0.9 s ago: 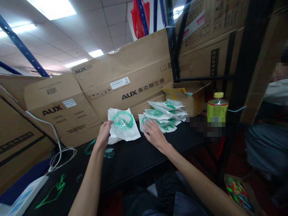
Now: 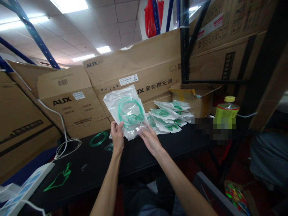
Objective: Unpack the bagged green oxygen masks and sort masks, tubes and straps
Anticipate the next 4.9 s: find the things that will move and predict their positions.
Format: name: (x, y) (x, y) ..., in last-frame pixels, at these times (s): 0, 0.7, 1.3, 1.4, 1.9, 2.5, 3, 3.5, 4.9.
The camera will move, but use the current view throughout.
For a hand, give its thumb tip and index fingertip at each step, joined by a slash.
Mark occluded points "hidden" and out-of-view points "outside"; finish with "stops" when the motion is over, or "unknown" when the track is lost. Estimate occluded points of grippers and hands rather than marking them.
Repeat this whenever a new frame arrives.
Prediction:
white and clear mask bag: (126, 111) (126, 121) (124, 127) (127, 128) stops
coiled green tube: (131, 112) (132, 124) (154, 130) (153, 131) (150, 134) (148, 138) (135, 150) (142, 154) (139, 154)
clear green oxygen mask: (132, 119) (137, 129) (161, 132) (160, 133) (159, 134) (155, 139) (142, 150) (145, 153) (141, 153)
left hand: (122, 123)/(120, 123) (117, 123)/(119, 129) (115, 129)/(113, 132) (116, 128)/(114, 133) (135, 124)/(131, 122) (120, 141)/(120, 139) (115, 145)/(115, 138) (142, 155)/(144, 152) (135, 153)/(139, 153)
right hand: (141, 127)/(142, 122) (139, 131)/(140, 127) (162, 133)/(164, 131) (162, 134)/(164, 132) (160, 135)/(163, 134) (158, 137)/(158, 135) (145, 146)/(146, 146) (148, 148)/(156, 152) (140, 155)/(138, 154)

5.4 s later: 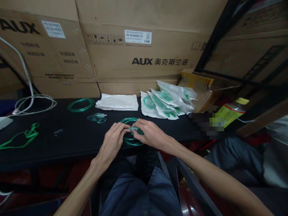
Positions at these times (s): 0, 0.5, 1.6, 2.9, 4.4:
coiled green tube: (130, 131) (132, 130) (134, 131) (91, 84) (80, 102)
clear green oxygen mask: (135, 130) (144, 123) (171, 115) (170, 118) (135, 124)
green elastic strap: hidden hidden (162, 133) (163, 137) (138, 134)
left hand: (127, 129)/(131, 131) (128, 129)/(131, 130) (127, 124)/(122, 116) (71, 80)/(73, 83) (129, 124)/(132, 118)
right hand: (133, 132)/(132, 131) (142, 124)/(139, 122) (175, 104)/(166, 110) (172, 108)/(163, 115) (136, 120)/(133, 121)

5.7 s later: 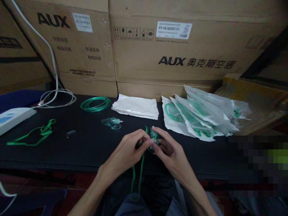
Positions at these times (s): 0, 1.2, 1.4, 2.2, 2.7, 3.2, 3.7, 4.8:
clear green oxygen mask: (153, 140) (164, 140) (165, 140) (159, 142) (168, 141) (164, 139) (164, 142) (163, 144)
green elastic strap: (139, 168) (147, 163) (147, 161) (143, 174) (150, 171) (152, 173) (145, 170) (142, 173)
left hand: (152, 141)/(149, 146) (148, 139)/(142, 149) (148, 141)/(141, 151) (152, 144)/(154, 146) (146, 145)/(148, 151) (158, 148)/(152, 147) (153, 144)/(150, 149) (153, 143)/(148, 152)
right hand: (153, 145)/(151, 130) (160, 140)/(163, 127) (162, 139)/(165, 127) (155, 149)/(153, 132) (160, 144)/(161, 130) (163, 139)/(160, 130) (155, 143)/(163, 133) (155, 145)/(160, 137)

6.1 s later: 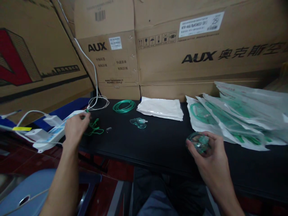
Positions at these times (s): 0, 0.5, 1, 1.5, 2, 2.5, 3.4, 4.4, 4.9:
clear green oxygen mask: (199, 143) (194, 142) (183, 138) (182, 141) (182, 147) (185, 146) (186, 147) (183, 148) (175, 145)
green elastic strap: (91, 125) (97, 122) (91, 125) stops
small metal nose clip: hidden hidden hidden (177, 141) (177, 144) (179, 140) (181, 141) (172, 140) (132, 130)
left hand: (89, 114)/(89, 117) (101, 124)/(99, 121) (182, 148)/(185, 142) (175, 142)/(179, 143) (176, 146)/(178, 143) (178, 147)/(180, 145) (180, 147)/(181, 147) (172, 150)/(176, 139) (134, 137)/(135, 131)
right hand: (186, 139)/(200, 135) (183, 142)/(190, 132) (188, 139)/(181, 131) (182, 144)/(184, 136) (179, 148)/(178, 141) (183, 146)/(179, 139) (185, 144)/(179, 141) (177, 151)/(174, 140) unknown

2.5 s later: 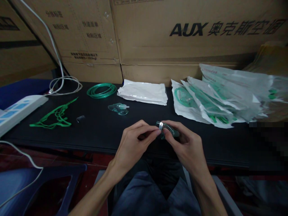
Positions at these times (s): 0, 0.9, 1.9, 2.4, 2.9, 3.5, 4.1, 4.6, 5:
clear green oxygen mask: (167, 131) (168, 132) (165, 134) (157, 132) (151, 131) (124, 106) (121, 108) stops
small metal nose clip: (161, 126) (162, 127) (153, 131) (107, 123) (83, 118) (79, 118) stops
left hand: (160, 133)/(161, 131) (161, 132)/(162, 133) (153, 137)/(158, 125) (110, 126)/(111, 119) (83, 125)/(84, 112) (115, 106)/(120, 103) (113, 105)/(117, 104) (113, 105)/(117, 103) (118, 102)/(118, 107)
right hand: (165, 131)/(161, 125) (166, 130)/(161, 126) (159, 137)/(156, 126) unknown

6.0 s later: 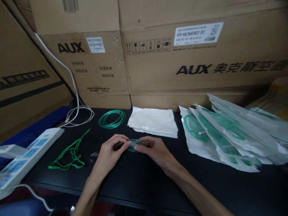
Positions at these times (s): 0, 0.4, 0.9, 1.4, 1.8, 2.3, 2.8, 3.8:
clear green oxygen mask: (134, 145) (135, 145) (134, 146) (134, 143) (132, 141) stops
clear green oxygen mask: (134, 148) (135, 147) (134, 148) (134, 145) (132, 144) stops
bagged green oxygen mask kit: (195, 132) (195, 132) (195, 132) (195, 132) (195, 132) (195, 132) (200, 126) (171, 117)
left hand: (130, 142)/(129, 145) (130, 143)/(129, 145) (129, 141)/(127, 144) (131, 142)/(130, 136) (130, 145)/(130, 135) (188, 138)/(184, 140) (204, 123)/(197, 129) (161, 116)/(155, 109)
right hand: (134, 146)/(136, 142) (135, 147)/(137, 137) (137, 140)/(136, 138) (138, 138)/(135, 140) (135, 145)/(133, 136) (207, 147)/(197, 137) (218, 142)/(211, 130) (210, 160)/(193, 154)

